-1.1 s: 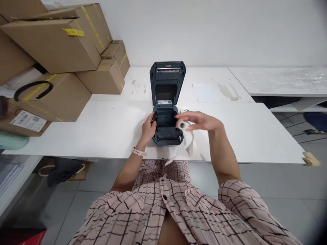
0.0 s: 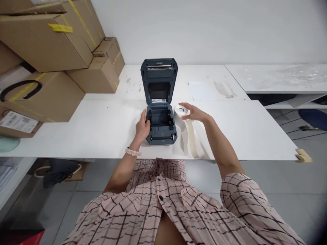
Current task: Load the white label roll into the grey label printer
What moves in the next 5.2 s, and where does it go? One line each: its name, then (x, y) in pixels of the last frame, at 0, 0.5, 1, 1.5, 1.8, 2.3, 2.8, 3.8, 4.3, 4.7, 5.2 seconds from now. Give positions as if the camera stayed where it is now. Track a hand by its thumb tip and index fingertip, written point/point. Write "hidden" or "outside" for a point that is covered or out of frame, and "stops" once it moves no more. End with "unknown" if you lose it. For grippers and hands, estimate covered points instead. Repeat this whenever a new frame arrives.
grey label printer: (160, 110) (160, 110) (160, 110) (160, 110) (160, 110) (160, 110) (160, 109) (161, 121) stops
large white label roll: (181, 112) (166, 111) (161, 120) stops
left hand: (149, 120)/(145, 109) (149, 120)/(147, 110) (150, 120)/(146, 109) (150, 120)/(146, 109) (149, 119)/(148, 110) (155, 129)/(147, 118) (155, 133)/(146, 123) (154, 132)/(148, 123) (157, 149)/(155, 158) (161, 149)/(160, 157) (151, 137)/(145, 126)
right hand: (182, 119)/(179, 105) (165, 118)/(161, 90) (160, 127)/(144, 110) (155, 124)/(145, 109) (159, 144)/(154, 133) (156, 147)/(152, 135) (172, 59)/(173, 51) (170, 132)/(177, 120) (171, 132)/(177, 120) (170, 132)/(177, 119) (157, 133)/(157, 121)

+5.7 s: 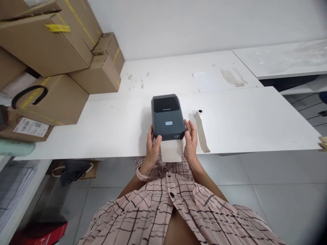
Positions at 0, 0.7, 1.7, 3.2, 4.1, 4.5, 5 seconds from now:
grey label printer: (168, 117) (167, 112) (165, 105) stops
large white label roll: (166, 115) (166, 115) (166, 114) (184, 103) stops
small white paper roll: (200, 112) (200, 112) (200, 112) (200, 112) (166, 113) (165, 117) (166, 117)
left hand: (159, 135)/(152, 125) (148, 114)/(148, 105) (158, 119)/(154, 106) stops
right hand: (186, 132)/(189, 121) (194, 106)/(195, 87) (156, 109)/(161, 110) (189, 107)/(187, 94) (163, 118)/(157, 110) (164, 126)/(158, 119) (165, 138)/(157, 132)

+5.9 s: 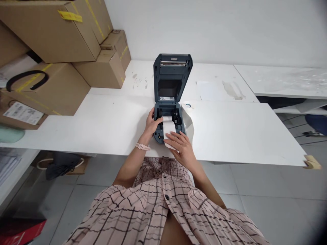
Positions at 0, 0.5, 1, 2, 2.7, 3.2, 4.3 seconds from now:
grey label printer: (169, 107) (169, 107) (169, 108) (171, 120) (170, 121) (170, 121) (168, 107)
left hand: (163, 118)/(157, 106) (165, 123)/(156, 113) (163, 140)/(153, 125) (162, 135)/(153, 127) (169, 148)/(164, 156) (157, 131)/(155, 120) (158, 120)/(154, 104)
right hand: (170, 146)/(163, 141) (167, 167)/(161, 147) (201, 54)/(185, 55) (179, 130)/(188, 117) (169, 134)/(173, 120) (180, 135)/(185, 120) (168, 118)/(166, 118)

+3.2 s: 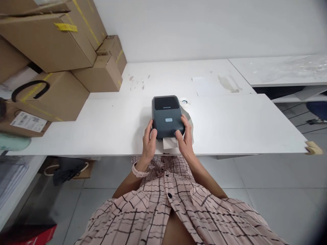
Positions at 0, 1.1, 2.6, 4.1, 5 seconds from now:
grey label printer: (168, 117) (166, 104) stops
small white paper roll: hidden (166, 116) (199, 106) stops
left hand: (155, 127)/(153, 118) (157, 118)/(151, 103) (155, 118)/(150, 104) (155, 118)/(152, 105) (165, 132)/(154, 119)
right hand: (178, 129)/(181, 114) (166, 115)/(164, 116) (197, 105)/(197, 94) (163, 139)/(159, 128) (190, 51)/(186, 46)

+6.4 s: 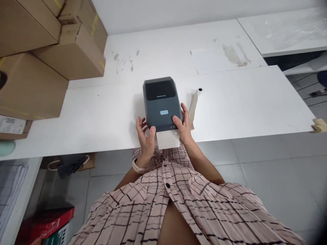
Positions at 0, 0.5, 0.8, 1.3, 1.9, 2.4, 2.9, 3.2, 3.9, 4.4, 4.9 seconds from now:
grey label printer: (162, 105) (162, 107) (162, 107) (162, 107) (162, 107) (160, 94) (159, 90) stops
large white label roll: (160, 103) (160, 103) (160, 103) (160, 103) (160, 103) (160, 103) (160, 103) (159, 102) (188, 81) (183, 86) (183, 86)
small white paper roll: (200, 91) (200, 91) (200, 91) (200, 91) (200, 91) (200, 91) (200, 91) (200, 91) (200, 91) (200, 91) (182, 90)
left hand: (152, 128)/(143, 119) (166, 136)/(167, 136) (154, 136)/(154, 141) (161, 128)/(144, 113) (151, 126)/(143, 112) (141, 98)/(135, 84) (149, 109)/(146, 103) (148, 109)/(149, 107) (148, 109)/(150, 108) (147, 109)/(149, 107) (148, 109)/(150, 105)
right hand: (173, 117)/(181, 104) (173, 117)/(181, 103) (164, 122)/(161, 109) (163, 119)/(161, 114) (189, 121)/(184, 112) (181, 82)/(192, 54) (158, 59)/(165, 22) (157, 108)/(147, 89) (185, 90)/(185, 53) (198, 88)/(197, 74) (179, 99)/(173, 88)

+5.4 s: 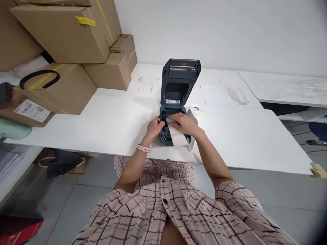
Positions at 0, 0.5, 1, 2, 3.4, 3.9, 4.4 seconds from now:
grey label printer: (174, 110) (174, 110) (174, 110) (175, 123) (178, 122) (178, 123) (178, 112)
left hand: (163, 122)/(164, 119) (167, 120)/(164, 114) (169, 120)/(164, 113) (160, 120)/(156, 111) (171, 148)/(167, 158) (166, 136)/(160, 122) (169, 114)/(162, 101)
right hand: (172, 125)/(167, 120) (173, 139)/(167, 135) (173, 145)/(168, 140) (184, 129)/(183, 117) (179, 136)/(188, 119) (190, 137)/(196, 124) (197, 97)/(210, 74)

